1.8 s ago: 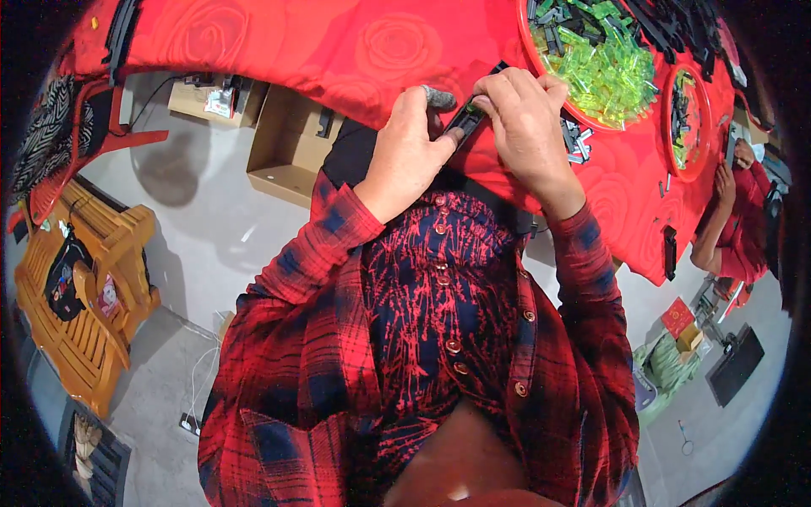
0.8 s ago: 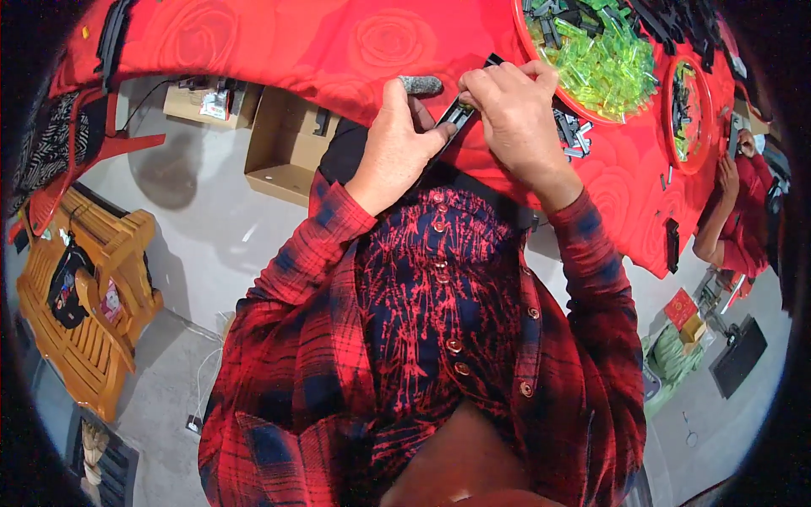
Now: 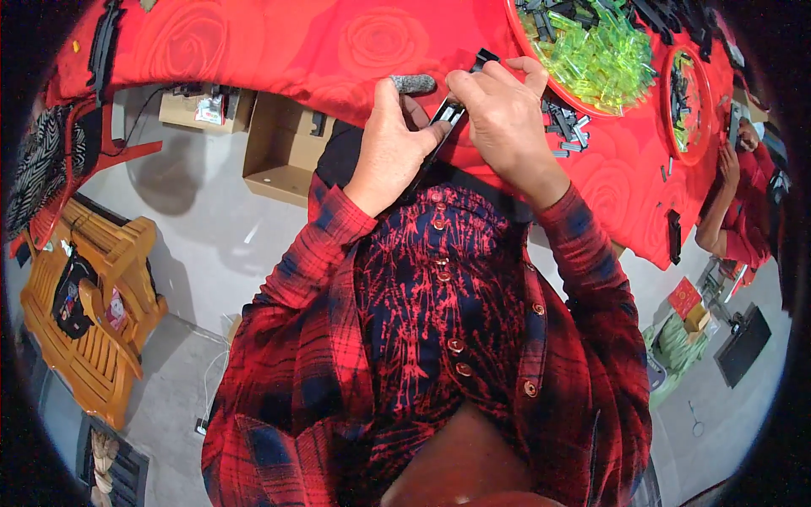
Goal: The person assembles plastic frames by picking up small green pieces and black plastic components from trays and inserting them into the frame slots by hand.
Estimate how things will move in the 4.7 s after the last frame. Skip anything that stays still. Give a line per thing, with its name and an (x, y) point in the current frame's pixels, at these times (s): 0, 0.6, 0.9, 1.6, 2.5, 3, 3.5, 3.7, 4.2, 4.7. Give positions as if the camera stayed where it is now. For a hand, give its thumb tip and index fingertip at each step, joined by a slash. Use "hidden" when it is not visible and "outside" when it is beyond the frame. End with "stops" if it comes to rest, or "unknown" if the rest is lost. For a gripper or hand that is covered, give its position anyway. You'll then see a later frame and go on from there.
long black plastic frame: (440, 128) (446, 120) (444, 116) (470, 135) (446, 115) stops
small green translucent vial: (479, 88) (502, 68) hidden hidden hidden hidden hidden hidden hidden hidden
left hand: (445, 125)/(420, 89) (443, 127)/(425, 89) (437, 132)/(436, 94) (450, 120)/(480, 104) (436, 107)/(447, 91) (432, 109)/(449, 96) (431, 110)/(443, 94) stops
right hand: (466, 101)/(455, 91) (509, 72)/(507, 59) (592, 46)/(594, 43) (522, 70)/(523, 56) (455, 148)/(466, 92) (457, 148)/(466, 105) stops

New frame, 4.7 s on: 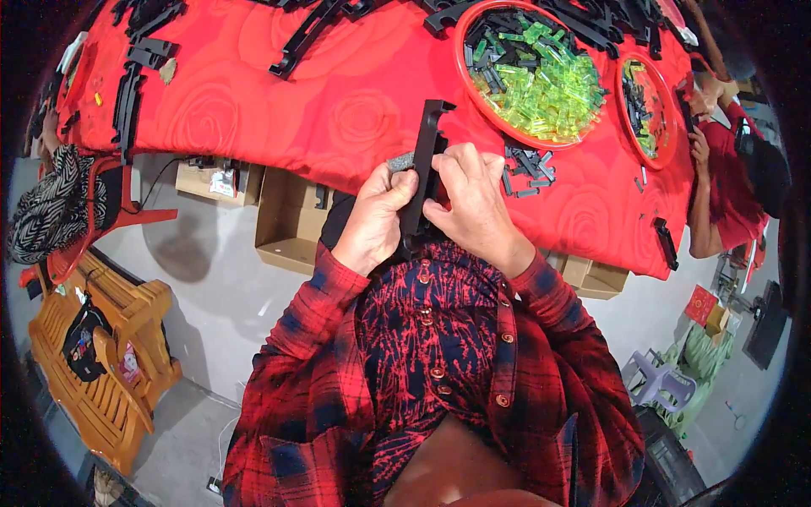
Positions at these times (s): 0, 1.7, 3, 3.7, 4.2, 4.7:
long black plastic frame: (309, 30) (309, 30) (309, 30) (319, 25) (357, 116) (438, 125)
left hand: (409, 173)/(419, 159) (329, 213)/(322, 208) (262, 211)/(266, 215) (301, 60)/(284, 29) (352, 136)/(356, 116) (421, 115)/(448, 123)
right hand: (432, 202)/(432, 161) (453, 176)/(443, 158) (458, 168)/(453, 150) (441, 162)/(439, 144) (528, 111)/(533, 102) (507, 74)/(525, 73)

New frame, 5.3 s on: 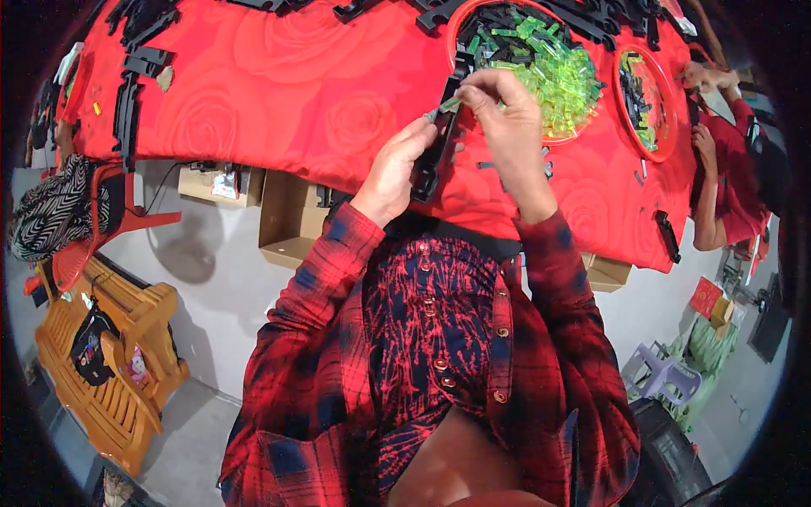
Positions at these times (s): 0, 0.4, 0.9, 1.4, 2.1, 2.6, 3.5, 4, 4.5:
small green translucent vial: (450, 104) (447, 117) (442, 124) (443, 118) hidden hidden hidden hidden (433, 132)
left hand: (424, 123)/(449, 115) (429, 127)/(448, 119) (436, 132)/(444, 113) (434, 130)/(445, 116) (438, 138)/(444, 113) (438, 143)/(447, 120) (417, 122)/(442, 115) (421, 124)/(448, 121) (415, 128)/(442, 124)
right hand: (464, 89)/(469, 85) (451, 102)/(455, 99) (445, 108)/(450, 107) (460, 111)/(467, 89) (444, 119)/(466, 100) (445, 125)/(459, 115) (437, 131)/(449, 130) (438, 138)/(441, 130) (437, 143)/(438, 116)

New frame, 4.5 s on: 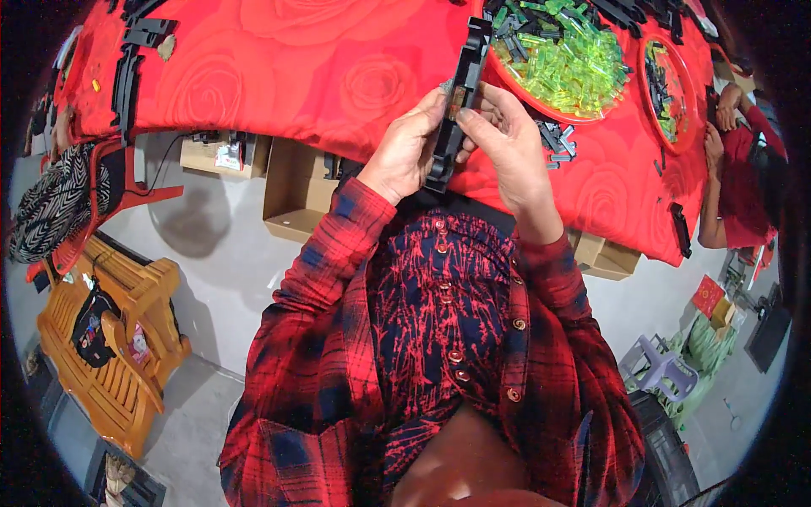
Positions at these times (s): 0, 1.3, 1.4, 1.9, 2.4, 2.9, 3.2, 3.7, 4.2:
long black plastic frame: (457, 105) (466, 122) (466, 122) (465, 111) (454, 118) (443, 128) (417, 96) (461, 139) (468, 159)
small green translucent vial: (456, 100) hidden hidden hidden hidden hidden hidden (459, 135) (464, 161)
left hand: (436, 95)/(466, 93) (450, 104)/(471, 104) (451, 104)/(470, 103) (445, 118)/(451, 102) (432, 123)/(432, 109) (422, 129)/(426, 114) (409, 109)/(416, 99) (456, 146)/(465, 146) (456, 160)/(478, 158)
right hand: (461, 111)/(463, 84) (459, 119)/(469, 107) (455, 117)/(467, 109) (462, 112)/(467, 113) (435, 132)/(444, 101) (442, 125)/(438, 119) (548, 120)/(537, 112) (509, 148)/(499, 136) (479, 169)/(489, 141)

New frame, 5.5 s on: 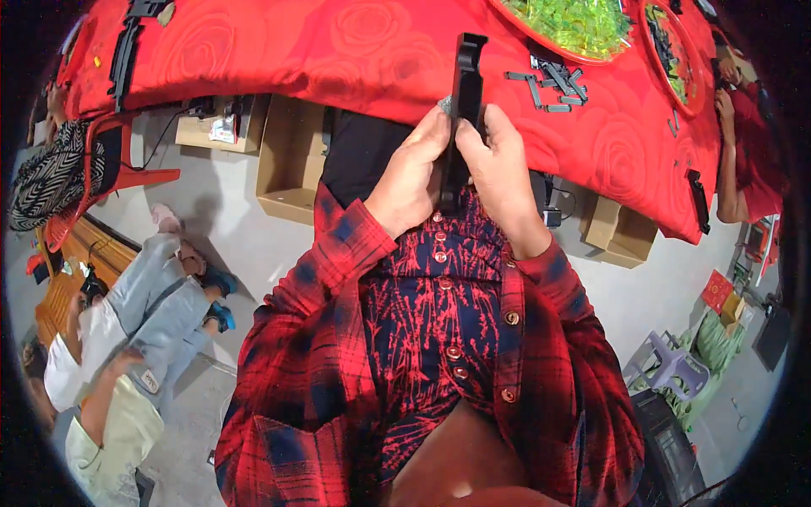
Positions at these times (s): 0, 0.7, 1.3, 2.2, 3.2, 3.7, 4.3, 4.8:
long black plastic frame: (461, 120) (461, 121) (427, 108) (442, 116) (429, 118) (438, 129) (424, 119) (430, 125)
small green translucent vial: hidden hidden (424, 108) (438, 114) (426, 117) (437, 124) (420, 118) (430, 121)
small black plastic strip: hidden hidden hidden hidden (511, 119) (494, 137) (478, 138) (485, 135)
left hand: (441, 113)/(463, 100) (439, 113)/(463, 97) (398, 95)/(433, 89) (415, 102)/(454, 102) (442, 132)/(450, 109) (456, 135)/(467, 129) (459, 142)/(457, 112) (403, 97)/(465, 114)
right hand: (458, 124)/(464, 125) (458, 117)/(460, 120) (544, 96)/(547, 83) (538, 56)/(541, 50) (526, 104)/(505, 94) (501, 133)/(492, 125) (493, 126)/(492, 123) (508, 114)/(502, 121)

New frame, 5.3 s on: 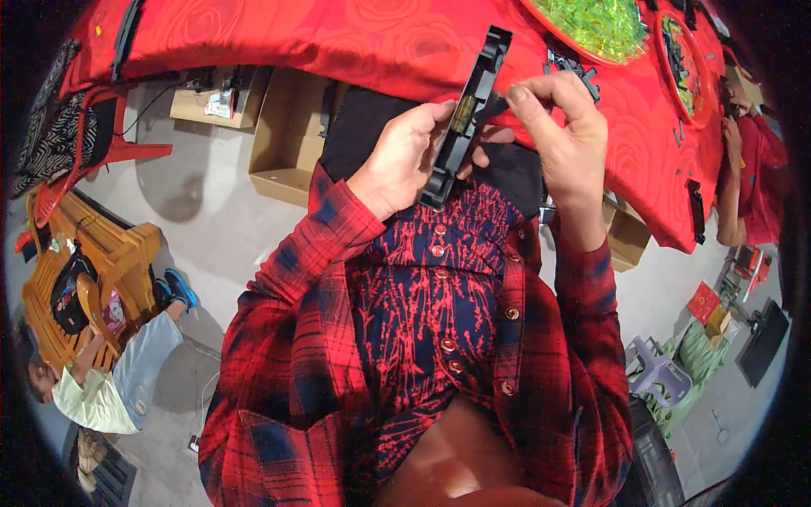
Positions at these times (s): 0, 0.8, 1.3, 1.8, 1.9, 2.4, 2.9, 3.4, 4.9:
long black plastic frame: (466, 117) (477, 127) (477, 133) (479, 137) (480, 138) (483, 141) (486, 131) (491, 125) (489, 119)
small black plastic strip: (492, 110) (483, 123) (478, 129) (482, 134) (483, 134) (487, 131) (490, 126) (494, 122) hidden
left hand: (440, 94)/(486, 109) (439, 84)/(499, 122) (443, 88)/(499, 131) (455, 112)/(488, 133) (459, 115)/(492, 131) (493, 133)/(503, 140) (486, 138)/(486, 134) (488, 136)/(489, 132) (488, 128)/(478, 122)
right hand: (516, 92)/(519, 92) (498, 101)/(506, 101) (494, 104)/(501, 110) (496, 111)/(507, 116) (498, 110)/(509, 115) (499, 113)/(508, 123) (515, 112)/(510, 109) (532, 98)/(544, 83) (509, 108)/(514, 87)

